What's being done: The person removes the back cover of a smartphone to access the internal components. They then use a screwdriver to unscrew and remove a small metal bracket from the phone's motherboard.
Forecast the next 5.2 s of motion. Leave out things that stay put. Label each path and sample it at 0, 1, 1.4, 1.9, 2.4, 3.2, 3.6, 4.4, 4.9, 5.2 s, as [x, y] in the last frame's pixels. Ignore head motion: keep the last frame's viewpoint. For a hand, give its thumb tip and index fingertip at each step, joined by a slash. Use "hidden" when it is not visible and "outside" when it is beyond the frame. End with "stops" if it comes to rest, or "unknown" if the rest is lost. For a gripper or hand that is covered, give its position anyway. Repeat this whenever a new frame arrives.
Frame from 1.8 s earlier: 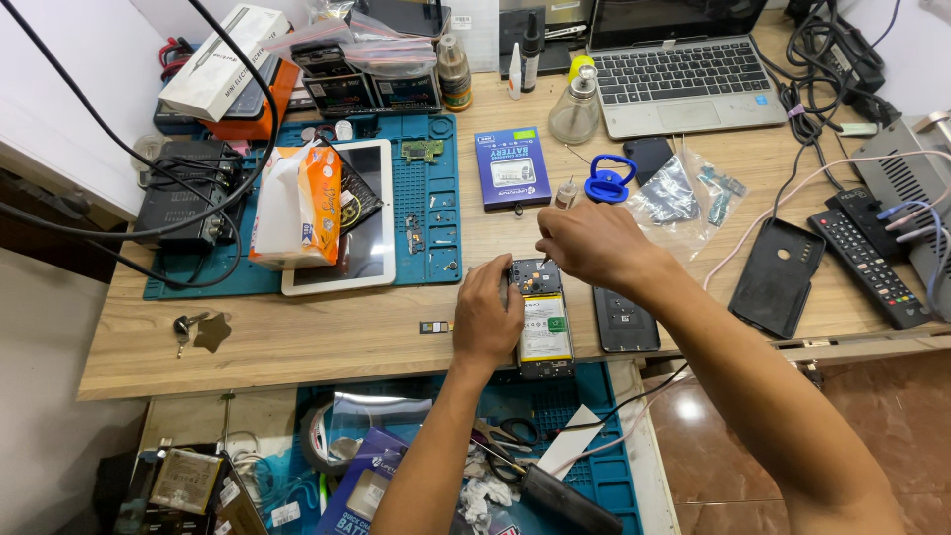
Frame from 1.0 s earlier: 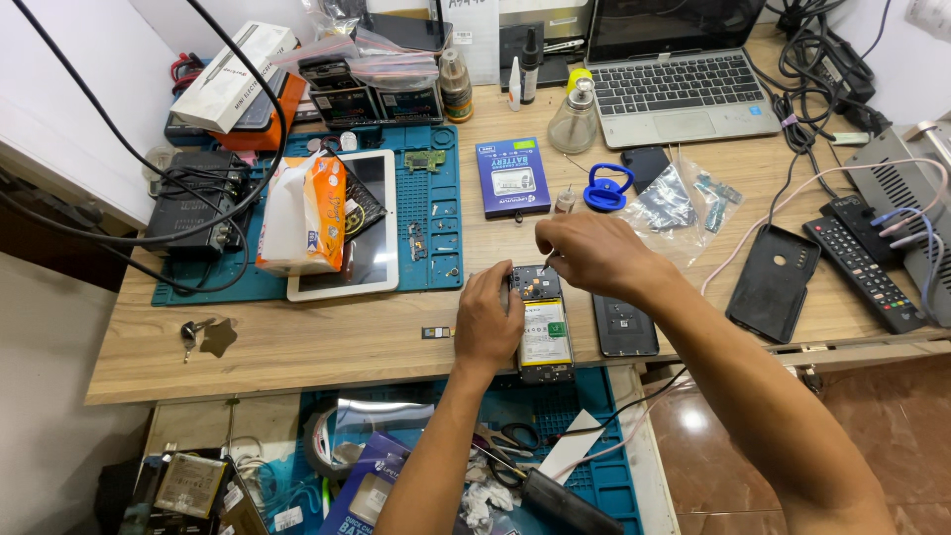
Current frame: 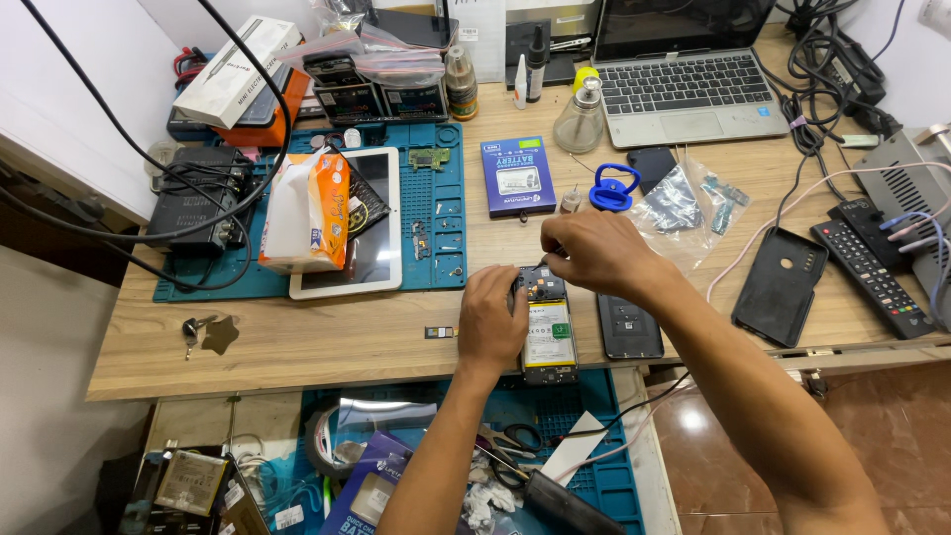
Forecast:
small precision screwdriver: [542, 262] [537, 261] [539, 259] [537, 262] [548, 233] [536, 260] [535, 254] [519, 260] stops
left hand: [521, 287]/[519, 270] [520, 294]/[499, 255] [496, 299]/[498, 256] [496, 304]/[503, 260] [497, 307]/[503, 262] [516, 286]/[508, 262] [517, 284]/[517, 285] stops
right hand: [554, 255]/[559, 258] [538, 250]/[532, 235] [541, 249]/[551, 245] [540, 253]/[537, 237] [538, 253]/[536, 240] [550, 259]/[547, 253] [544, 249]/[549, 250] [533, 254]/[533, 255] [528, 252]/[523, 246] [523, 248]/[526, 246]

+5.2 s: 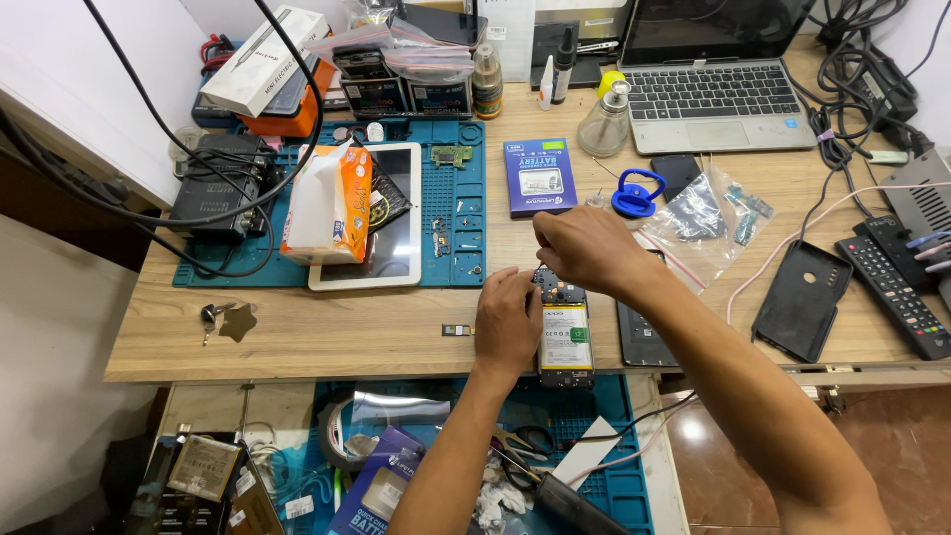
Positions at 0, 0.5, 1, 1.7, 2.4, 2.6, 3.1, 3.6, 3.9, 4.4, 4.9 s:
left hand: [534, 289]/[537, 289] [533, 289]/[535, 289] [533, 289]/[536, 290] [535, 290]/[536, 289] [626, 317]/[620, 321] [628, 316]/[616, 320] [536, 299]/[539, 285] [514, 309]/[519, 264] stops

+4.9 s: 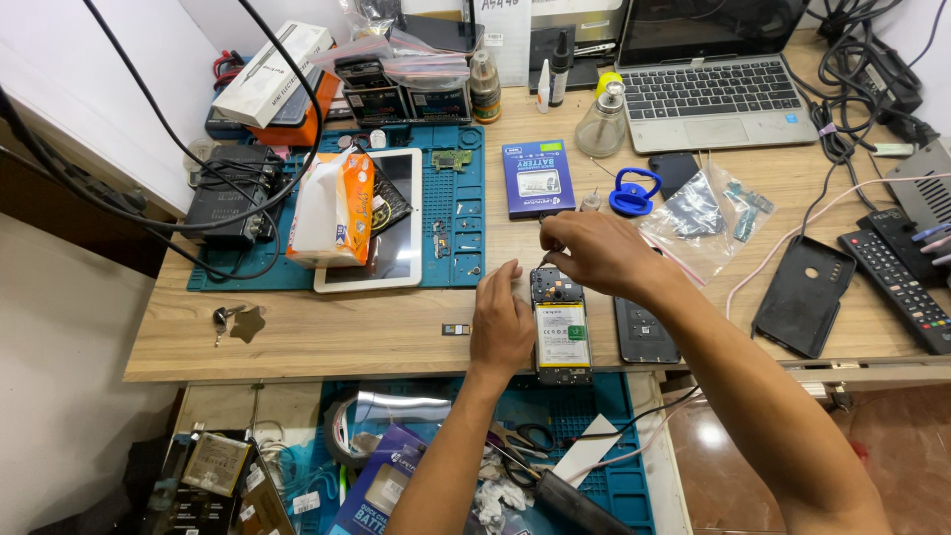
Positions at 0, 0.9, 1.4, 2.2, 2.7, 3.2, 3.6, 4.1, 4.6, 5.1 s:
small precision screwdriver: [545, 259] [578, 262] stops
left hand: [513, 302]/[518, 264] [541, 290]/[542, 288] [544, 294]/[543, 287] [638, 327]/[618, 329] [537, 286]/[541, 286] [534, 282]/[546, 266] stops
right hand: [552, 258]/[548, 249] [582, 258]/[592, 257] [582, 259]/[583, 255] [574, 260]/[562, 245] [577, 263]/[567, 244] [580, 261]/[564, 239] [583, 260]/[578, 248] [584, 258]/[588, 256] stops

